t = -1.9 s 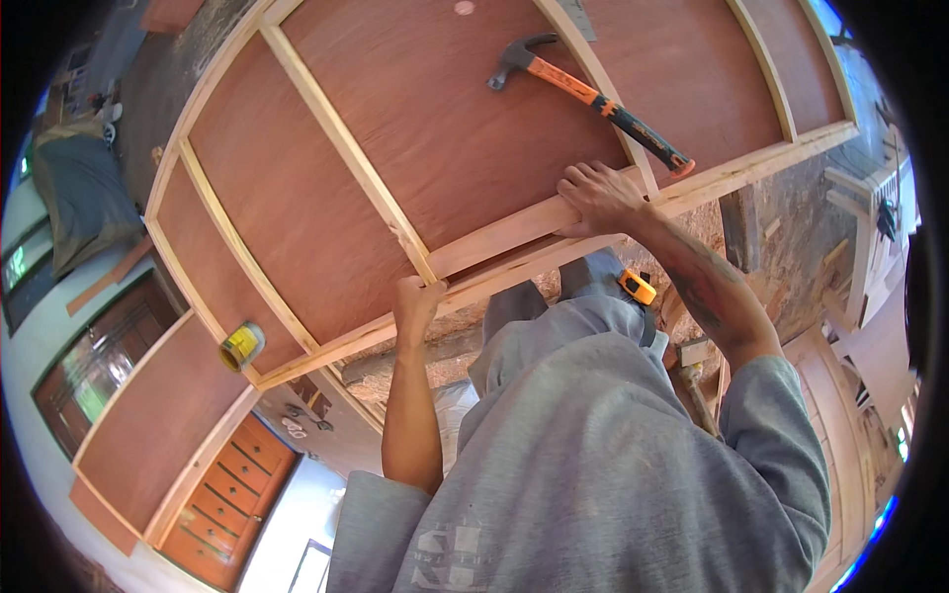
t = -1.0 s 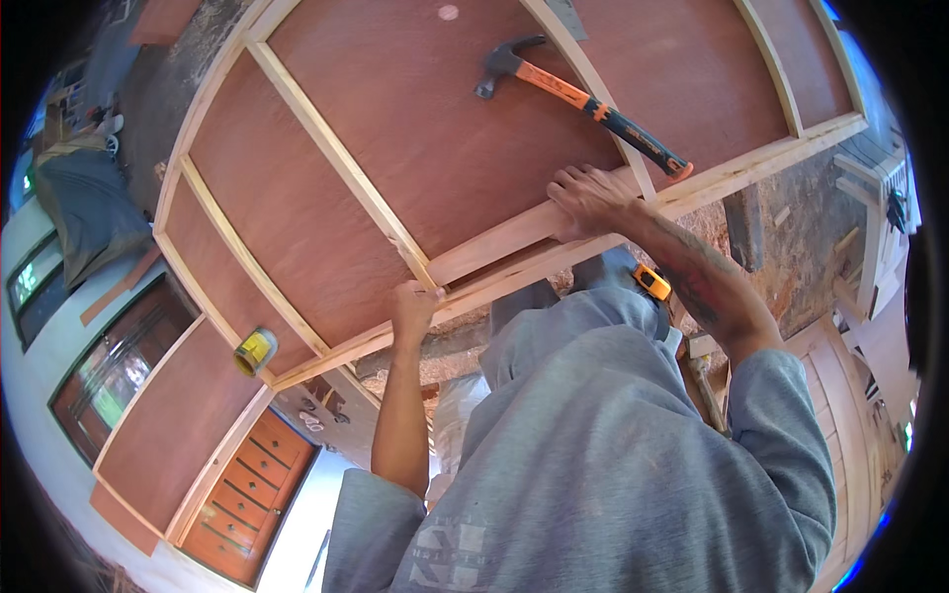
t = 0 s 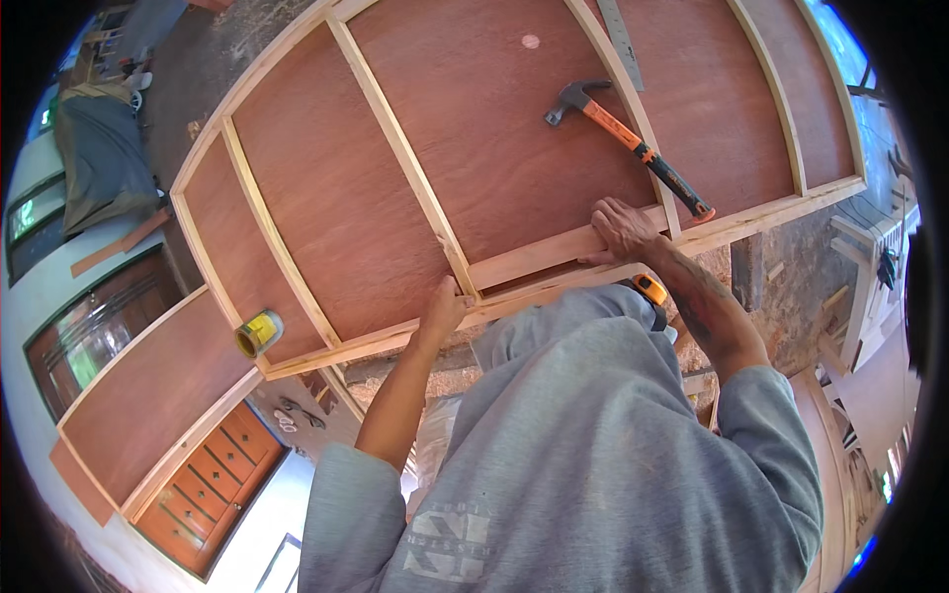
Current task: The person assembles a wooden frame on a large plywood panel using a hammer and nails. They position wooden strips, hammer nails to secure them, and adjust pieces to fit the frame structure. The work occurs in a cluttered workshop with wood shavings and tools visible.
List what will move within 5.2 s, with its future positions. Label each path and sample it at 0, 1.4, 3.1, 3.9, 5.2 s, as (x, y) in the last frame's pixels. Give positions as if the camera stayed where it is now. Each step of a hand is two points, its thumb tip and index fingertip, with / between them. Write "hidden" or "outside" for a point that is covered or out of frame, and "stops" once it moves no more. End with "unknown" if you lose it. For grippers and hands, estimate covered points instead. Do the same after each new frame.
orange and black claw hammer: (630, 141) (630, 141) (626, 136) (619, 119) (539, 271)
left hand: (470, 298)/(459, 293) (482, 279)/(477, 258) (484, 275)/(467, 269) (479, 280)/(467, 281) (483, 276)/(477, 275)
right hand: (587, 260)/(598, 224) (658, 218)/(648, 202) (645, 204)/(642, 170) (628, 145)/(630, 117) (514, 261)/(523, 262)

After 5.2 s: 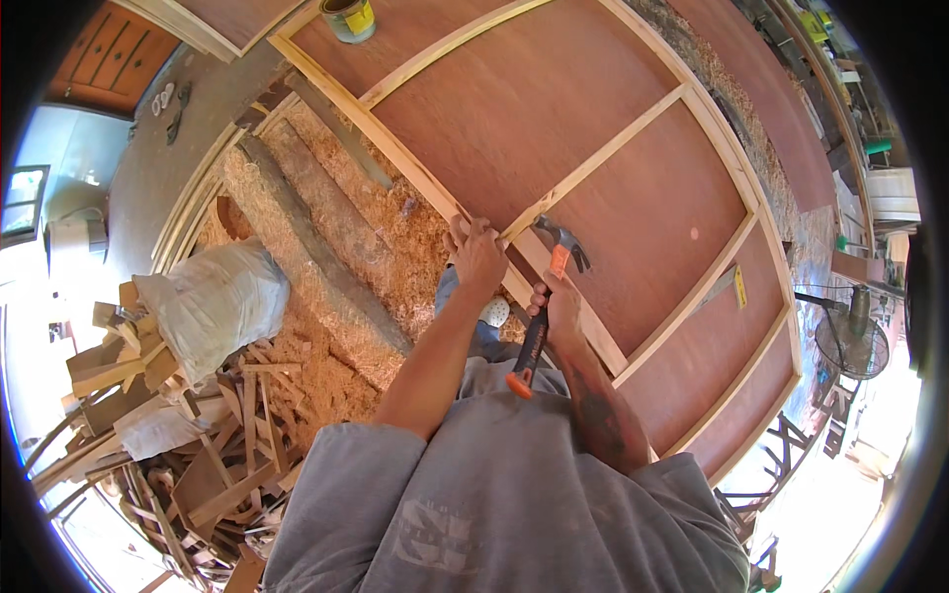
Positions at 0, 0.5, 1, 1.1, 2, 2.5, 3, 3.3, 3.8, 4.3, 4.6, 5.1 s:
orange and black claw hammer: (547, 296) (592, 275) (570, 280) (569, 282) (573, 297) (472, 417) (357, 571) (354, 578) (361, 590) stops
left hand: (501, 245)/(496, 240) (521, 236)/(520, 224) (510, 231)/(507, 226) (505, 232)/(504, 228) (501, 231)/(489, 232) (491, 214)/(494, 208) (496, 204)/(491, 188) (487, 192)/(477, 179) (514, 210)/(513, 197) (500, 279)/(504, 265) (520, 388)/(523, 380) (458, 545)/(460, 546)
right hand: (551, 271)/(552, 280) (579, 265)/(582, 261) (559, 280)/(572, 260) (559, 283)/(571, 263) (519, 302)/(534, 268) (435, 361)/(468, 362) (328, 524)/(322, 515) (331, 545)/(330, 543) (381, 566)/(379, 565) (380, 577)/(374, 573) outside/(396, 590) (428, 550)/(429, 546)

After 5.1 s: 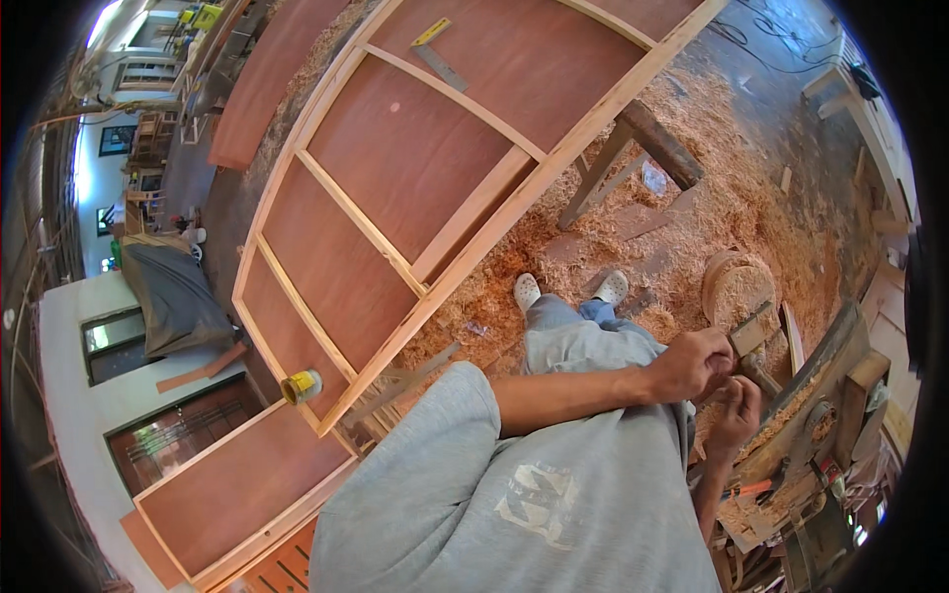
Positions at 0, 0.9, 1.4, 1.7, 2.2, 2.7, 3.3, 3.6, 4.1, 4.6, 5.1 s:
orange and black claw hammer: (753, 489) (615, 374) (514, 298) (412, 290) (426, 293) (422, 285) (436, 287) (431, 288) (415, 287) (420, 284) (458, 279)
left hand: (719, 360)/(723, 357) (412, 281)/(414, 277) (420, 269)/(420, 267) (422, 267)/(420, 265) (425, 270)/(422, 267) (446, 281)/(431, 279) (444, 277)/(430, 277) (446, 276)/(431, 277) (446, 276)/(431, 275) (448, 275)/(433, 275) (435, 285)/(426, 279)
right hand: (744, 386)/(744, 381) (768, 427)/(764, 426) (515, 284)/(523, 298) (430, 274)/(447, 289) (434, 279)/(448, 281) (432, 272)/(447, 279) (449, 276)/(456, 270) (446, 279)/(449, 272) (433, 277)/(441, 272) (440, 271)/(453, 273) (476, 268)/(490, 276)

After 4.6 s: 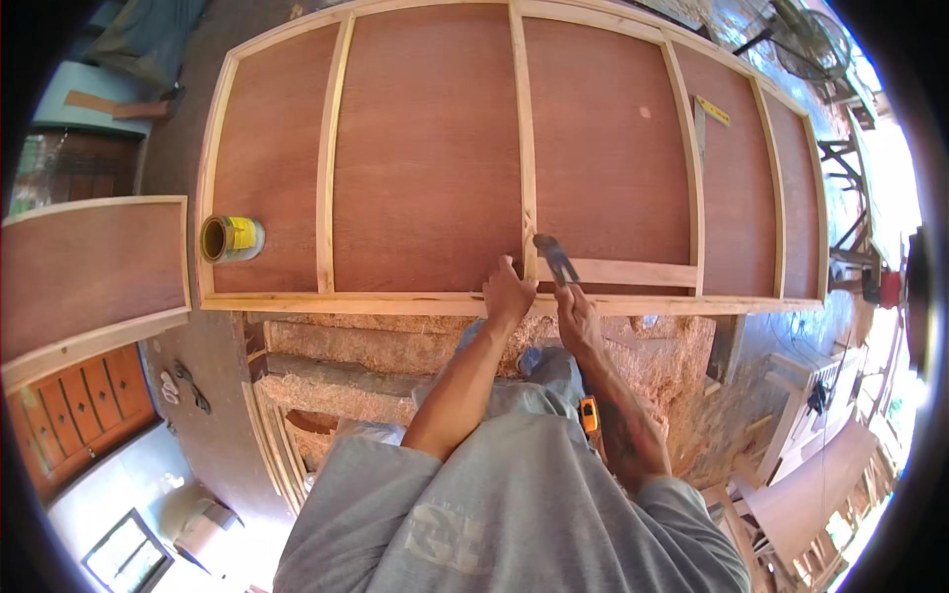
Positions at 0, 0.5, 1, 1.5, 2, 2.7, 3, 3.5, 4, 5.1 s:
orange and black claw hammer: (565, 299) (602, 331) (611, 404) (565, 377) (561, 390) (564, 399) hidden hidden hidden (655, 403)
left hand: (531, 278)/(508, 259) (519, 279)/(504, 259) (519, 288)/(502, 269) (511, 298)/(487, 281) (513, 299)/(479, 278) (517, 299)/(481, 280) (514, 299)/(481, 280) (508, 296)/(475, 275) (509, 298)/(473, 272) (521, 294)/(497, 275)
right hand: (563, 289)/(557, 293) (599, 322)/(590, 330) (595, 389)/(597, 394) (534, 349)/(531, 348) (562, 400)/(559, 396) (559, 398)/(554, 392) (560, 400)/(554, 392) (560, 407)/(554, 397) (553, 405)/(547, 392) (637, 404)/(642, 405)

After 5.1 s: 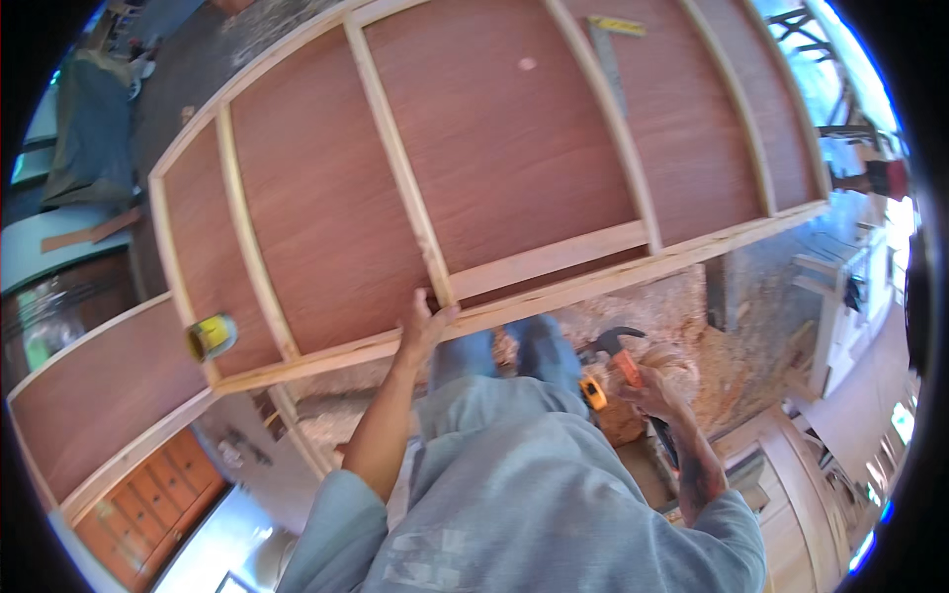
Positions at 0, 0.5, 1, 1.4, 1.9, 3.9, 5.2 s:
orange and black claw hammer: (636, 382) (571, 167) (582, 181) stops
thick wooden strip: (550, 258) (550, 258) (547, 262) (546, 258) (546, 266) (554, 311) (517, 337)
small thin wood piece: hidden hidden (450, 278) (445, 274) (429, 264) (333, 195) (333, 195)
left hand: (457, 309)/(435, 294) (467, 297)/(439, 279) (457, 302)/(440, 291) (447, 301)/(433, 283) (429, 290)/(422, 274) (513, 317)/(508, 279) (452, 201)/(399, 176)
right hand: (615, 387)/(625, 384) (569, 183)/(576, 160) (543, 292)/(545, 242) (532, 281)/(542, 240) (550, 285)/(544, 249) (557, 335)/(609, 312) (573, 401)/(589, 353)

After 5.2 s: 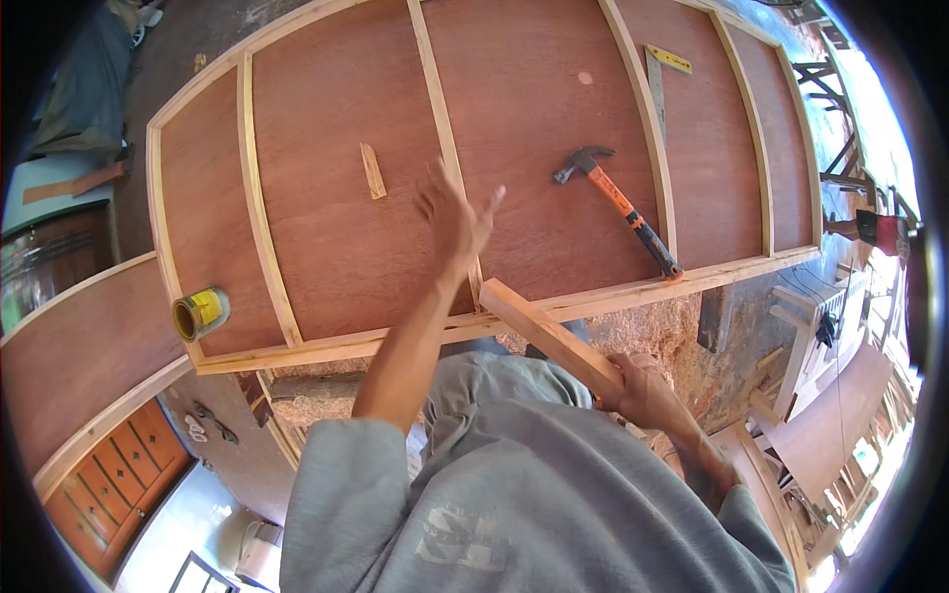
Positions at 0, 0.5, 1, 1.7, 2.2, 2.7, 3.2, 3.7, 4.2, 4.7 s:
orange and black claw hammer: (623, 206) (623, 206) (623, 206) (623, 206) (623, 206) (623, 206) (623, 206) (623, 206) (629, 205) (564, 312)
thick wooden strip: (560, 344) (543, 361) (549, 364) (707, 293) (727, 221) stops
left hand: (501, 201)/(451, 165) (466, 168)/(435, 142) (466, 170)/(432, 141) (464, 214)/(432, 198) (458, 245)/(445, 257) (474, 243)/(460, 252) (468, 257)/(453, 242) (473, 262)/(458, 253) (396, 304)/(398, 296) (369, 308)/(365, 301)
right hand: (595, 406)/(611, 363) (578, 430)/(594, 394) (555, 419)/(574, 397) (684, 351)/(694, 341) (704, 250)/(725, 238) (605, 261)/(628, 250) (615, 258)/(628, 251) (616, 257)/(626, 251) (641, 239)/(654, 228) (598, 341)/(615, 329)

